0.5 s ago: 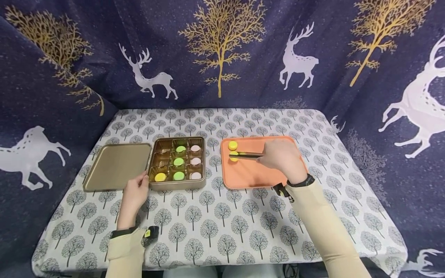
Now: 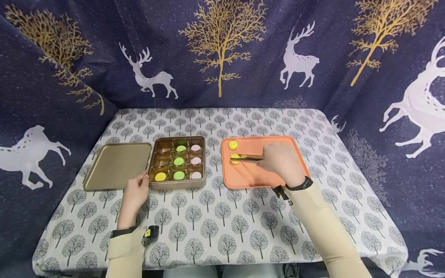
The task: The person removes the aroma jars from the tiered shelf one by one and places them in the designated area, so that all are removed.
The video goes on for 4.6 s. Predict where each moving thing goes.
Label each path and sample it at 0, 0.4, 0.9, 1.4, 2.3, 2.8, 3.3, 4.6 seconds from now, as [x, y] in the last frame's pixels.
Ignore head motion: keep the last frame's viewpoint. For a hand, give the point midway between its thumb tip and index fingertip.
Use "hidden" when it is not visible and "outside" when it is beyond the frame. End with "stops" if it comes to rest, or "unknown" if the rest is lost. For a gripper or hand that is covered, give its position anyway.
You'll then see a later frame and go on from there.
metal tongs: [251, 158] [251, 160] [246, 146] [218, 154] [184, 163] [167, 172] hidden [159, 167]
yellow macaron: [161, 177] [161, 177] [161, 177] [161, 177] [161, 177] [161, 177] hidden [157, 169]
right hand: [266, 165] [265, 167] [258, 159] [231, 162] [195, 168] [182, 169] [161, 166] [170, 160]

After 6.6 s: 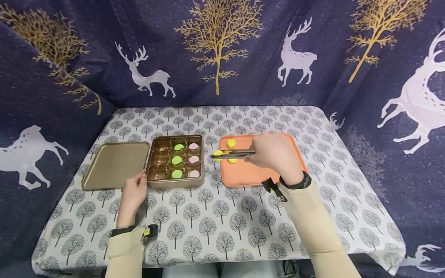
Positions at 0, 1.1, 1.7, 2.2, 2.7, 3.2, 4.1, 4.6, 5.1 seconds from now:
metal tongs: [236, 154] [251, 171] [257, 166] [247, 150] [227, 144] [205, 140] [188, 144] [181, 145] [175, 148]
yellow macaron: [218, 155] [234, 173] stops
right hand: [252, 161] [265, 177] [270, 175] [258, 161] [240, 154] [220, 149] [199, 143] [188, 139] [178, 136]

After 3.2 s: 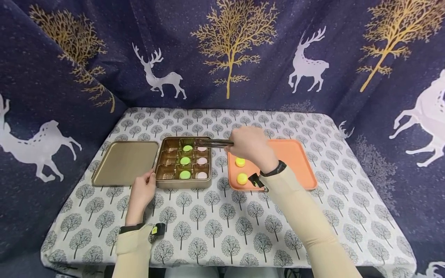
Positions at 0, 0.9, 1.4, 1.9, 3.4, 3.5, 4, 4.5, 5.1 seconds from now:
metal tongs: [216, 143] [198, 145] [191, 146] [185, 149] [195, 139] [196, 138] [219, 137] [246, 138] [262, 144]
green macaron: [188, 148] [188, 148] [188, 148] hidden [186, 141] [188, 140] [205, 137] [228, 136] [246, 142]
right hand: [230, 152] [209, 146] [198, 141] [189, 137] [206, 138] [208, 138] [231, 144] [257, 147] [273, 153]

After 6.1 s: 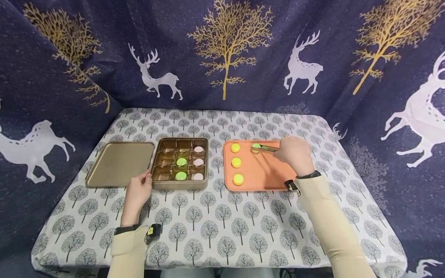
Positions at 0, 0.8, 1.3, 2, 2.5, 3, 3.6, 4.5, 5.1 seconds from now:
metal tongs: [268, 149] [274, 141] [254, 137] [220, 149] [199, 156] [190, 159] [189, 156] [186, 153] [201, 149]
green macaron: [181, 161] [181, 161] [181, 161] [181, 161] [181, 161] [181, 161] [181, 159] [180, 154] [189, 149]
right hand: [279, 156] [282, 152] [266, 150] [230, 157] [212, 162] [204, 159] [185, 158] [196, 153] [215, 152]

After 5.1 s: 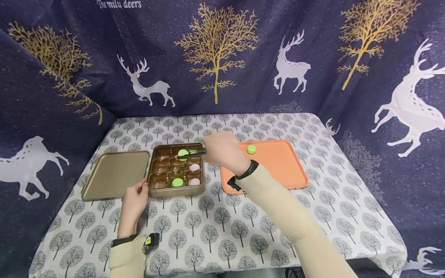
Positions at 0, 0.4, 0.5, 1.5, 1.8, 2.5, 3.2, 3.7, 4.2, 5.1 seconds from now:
metal tongs: [194, 154] [217, 149] [220, 148] [258, 153] [264, 158] [267, 162] [266, 148] [237, 149] [210, 156] [181, 178]
green macaron: [183, 154] [204, 150] [207, 149] [243, 153] [251, 159] [254, 162] stops
right hand: [208, 156] [229, 154] [232, 153] [271, 159] [278, 164] [281, 168] [279, 158] [251, 159] [222, 165] [192, 178]

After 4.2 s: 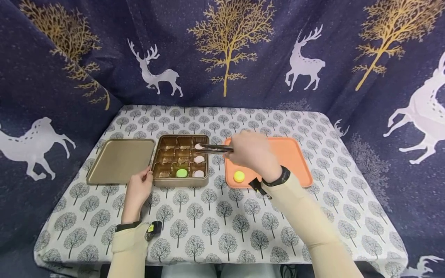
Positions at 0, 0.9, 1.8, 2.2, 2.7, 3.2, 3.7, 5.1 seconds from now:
metal tongs: [218, 149] [187, 169] [181, 172] [186, 165] [201, 152] [220, 151] [254, 156] [279, 175]
green macaron: [181, 173] [181, 173] [180, 172] [181, 168] [189, 155] [202, 154] [233, 156] [263, 174]
right hand: [229, 159] [197, 170] [190, 165] [196, 163] [217, 153] [236, 158] [268, 166] [294, 185]

